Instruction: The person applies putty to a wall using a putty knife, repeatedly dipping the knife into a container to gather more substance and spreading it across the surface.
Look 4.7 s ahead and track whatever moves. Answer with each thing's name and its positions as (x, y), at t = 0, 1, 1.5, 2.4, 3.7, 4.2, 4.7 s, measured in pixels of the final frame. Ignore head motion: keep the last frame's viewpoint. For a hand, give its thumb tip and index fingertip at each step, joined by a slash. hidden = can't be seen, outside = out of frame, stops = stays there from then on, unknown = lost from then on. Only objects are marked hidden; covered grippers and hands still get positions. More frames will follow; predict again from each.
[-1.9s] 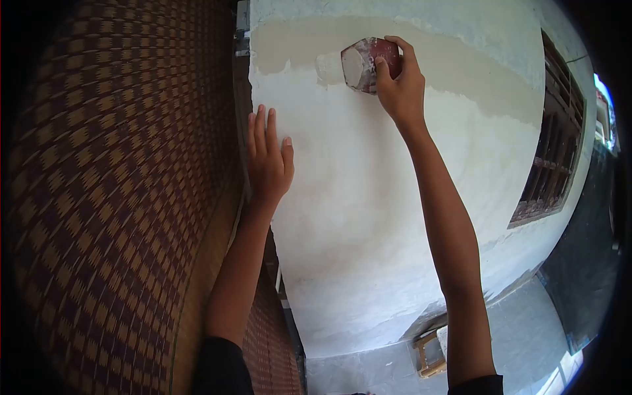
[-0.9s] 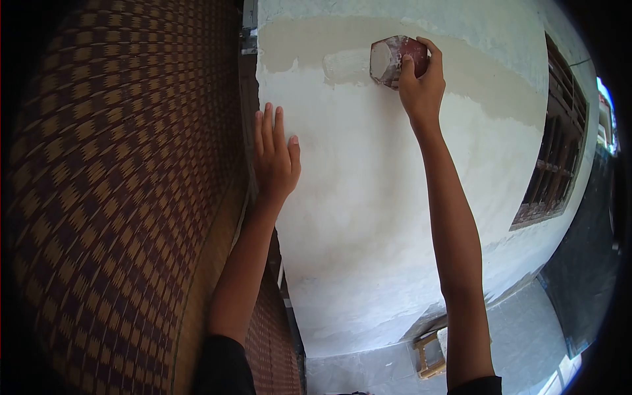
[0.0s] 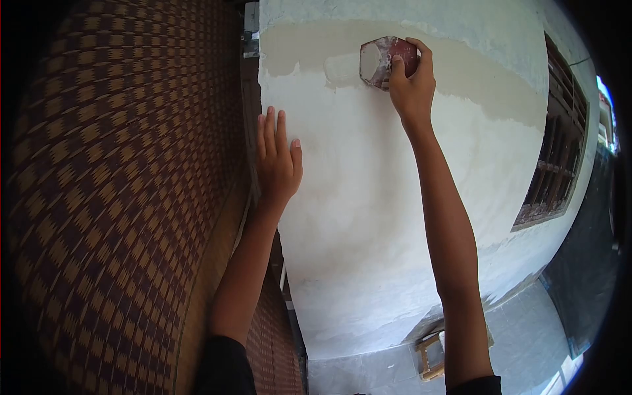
red plastic putty scraper: (387, 62) (412, 66) (415, 68) (424, 77) (401, 71) (443, 76) (461, 88)
right hand: (393, 58)/(403, 41) (421, 62)/(432, 48) (427, 66)/(437, 52) (434, 73)/(443, 59) (414, 67)/(424, 51) (451, 74)/(461, 62) (465, 84)/(474, 74)

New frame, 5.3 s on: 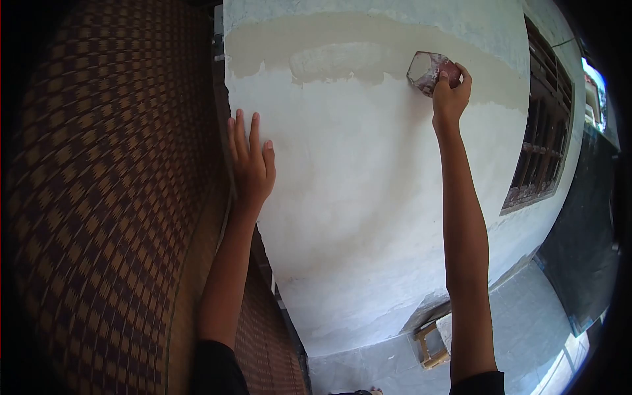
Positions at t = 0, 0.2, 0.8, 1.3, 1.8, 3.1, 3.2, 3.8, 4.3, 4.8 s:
red plastic putty scraper: (433, 73) (370, 61) (386, 56) (426, 73) (383, 62) (435, 72) (421, 64) (416, 61) (366, 53) (334, 57)
right hand: (437, 70)/(446, 60) (386, 57)/(396, 40) (398, 54)/(408, 40) (432, 69)/(442, 60) (394, 58)/(403, 43) (439, 68)/(448, 57) (428, 62)/(438, 49) (423, 61)/(434, 50) (372, 49)/(383, 31) (351, 51)/(358, 31)

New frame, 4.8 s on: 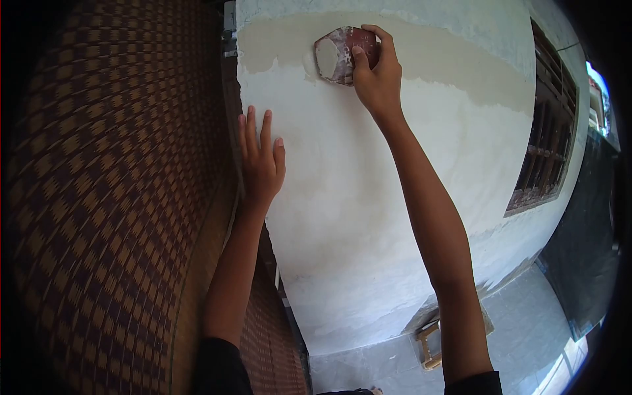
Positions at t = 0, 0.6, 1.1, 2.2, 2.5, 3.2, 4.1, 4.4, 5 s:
red plastic putty scraper: (346, 55) (342, 59) (341, 59) (330, 59) (391, 53) (466, 156) (511, 318) (502, 330) (477, 329)
left hand: (278, 140)/(271, 113) (278, 140)/(270, 113) (278, 139)/(271, 112) (279, 140)/(272, 112) (278, 140)/(271, 112) (339, 174)/(337, 152) (459, 320)/(459, 316) (457, 335)/(456, 333) (447, 350)/(442, 345)
right hand: (363, 50)/(370, 30) (360, 52)/(365, 31) (360, 53)/(365, 32) (350, 53)/(357, 31) (401, 51)/(411, 36) (478, 158)/(475, 151) (517, 319)/(515, 315) (507, 330)/(506, 327) (480, 328)/(478, 326)

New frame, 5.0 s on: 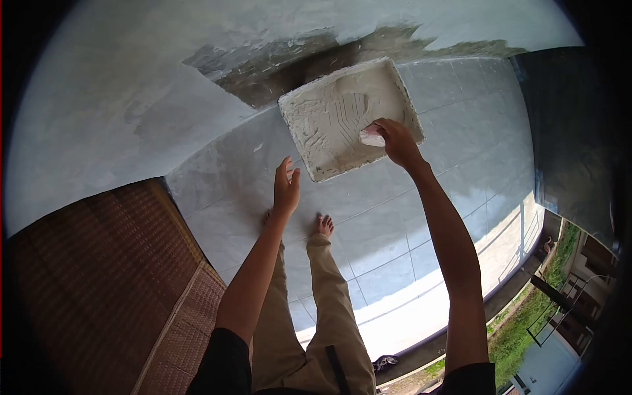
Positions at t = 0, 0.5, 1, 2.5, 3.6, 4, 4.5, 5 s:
red plastic putty scraper: (374, 134) (363, 134) (362, 140) (356, 138) (356, 147) (356, 149) (381, 133) (385, 140)
right hand: (381, 131)/(376, 126) (366, 129)/(358, 125) (370, 136)/(356, 131) (359, 133)/(350, 129) (358, 141)/(346, 138) (354, 144)/(346, 141) (378, 128)/(371, 123) (380, 130)/(380, 127)

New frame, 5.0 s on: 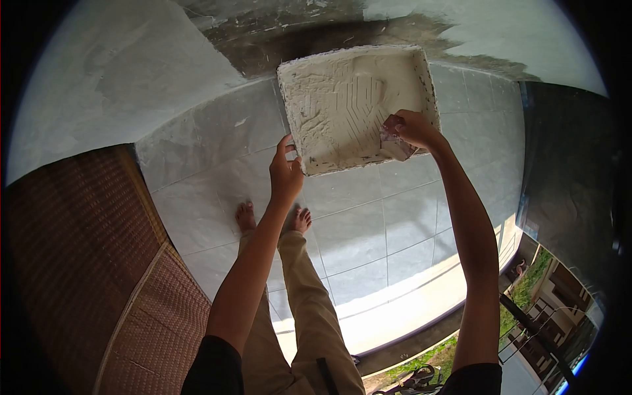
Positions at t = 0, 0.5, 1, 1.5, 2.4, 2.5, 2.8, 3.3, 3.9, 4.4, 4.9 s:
red plastic putty scraper: (397, 139) (380, 149) (377, 137) (372, 112) (375, 106) (367, 98) (354, 116) (352, 138) (382, 141) (388, 137) (449, 127)
left hand: (298, 160)/(290, 135) (298, 160)/(290, 139) (298, 139)/(289, 121) (294, 155)/(284, 139) (298, 160)/(286, 142) (298, 161)/(287, 142) (303, 162)/(292, 144) (303, 160)/(293, 142) (303, 162)/(292, 144) (298, 144)/(292, 127) (185, 97)/(199, 57)
right hand: (395, 127)/(394, 123) (387, 140)/(383, 139) (389, 137)/(387, 127) (380, 111)/(386, 99) (385, 102)/(380, 92) (378, 94)/(372, 85) (365, 110)/(355, 99) (361, 135)/(344, 128) (384, 136)/(372, 131) (398, 132)/(392, 121) (467, 145)/(466, 120)

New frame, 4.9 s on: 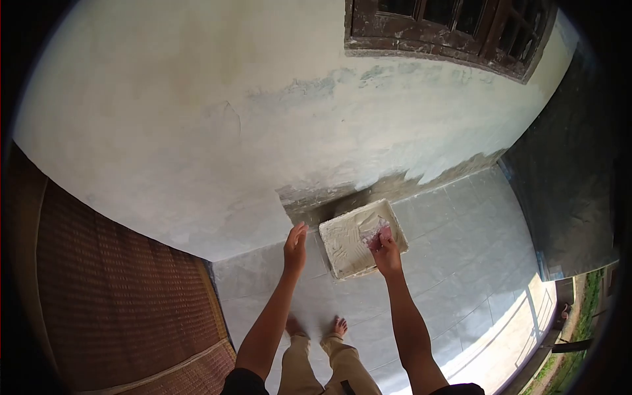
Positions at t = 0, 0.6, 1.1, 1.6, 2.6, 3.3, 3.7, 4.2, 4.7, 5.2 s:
red plastic putty scraper: (374, 232) (206, 132) (49, 138) hidden hidden hidden hidden hidden hidden hidden
left hand: (303, 232)/(302, 223) (78, 183)/(88, 164) (21, 186)/(24, 171) unknown
right hand: (382, 235)/(381, 227) (222, 139)/(222, 118) (48, 132)/(54, 119) unknown

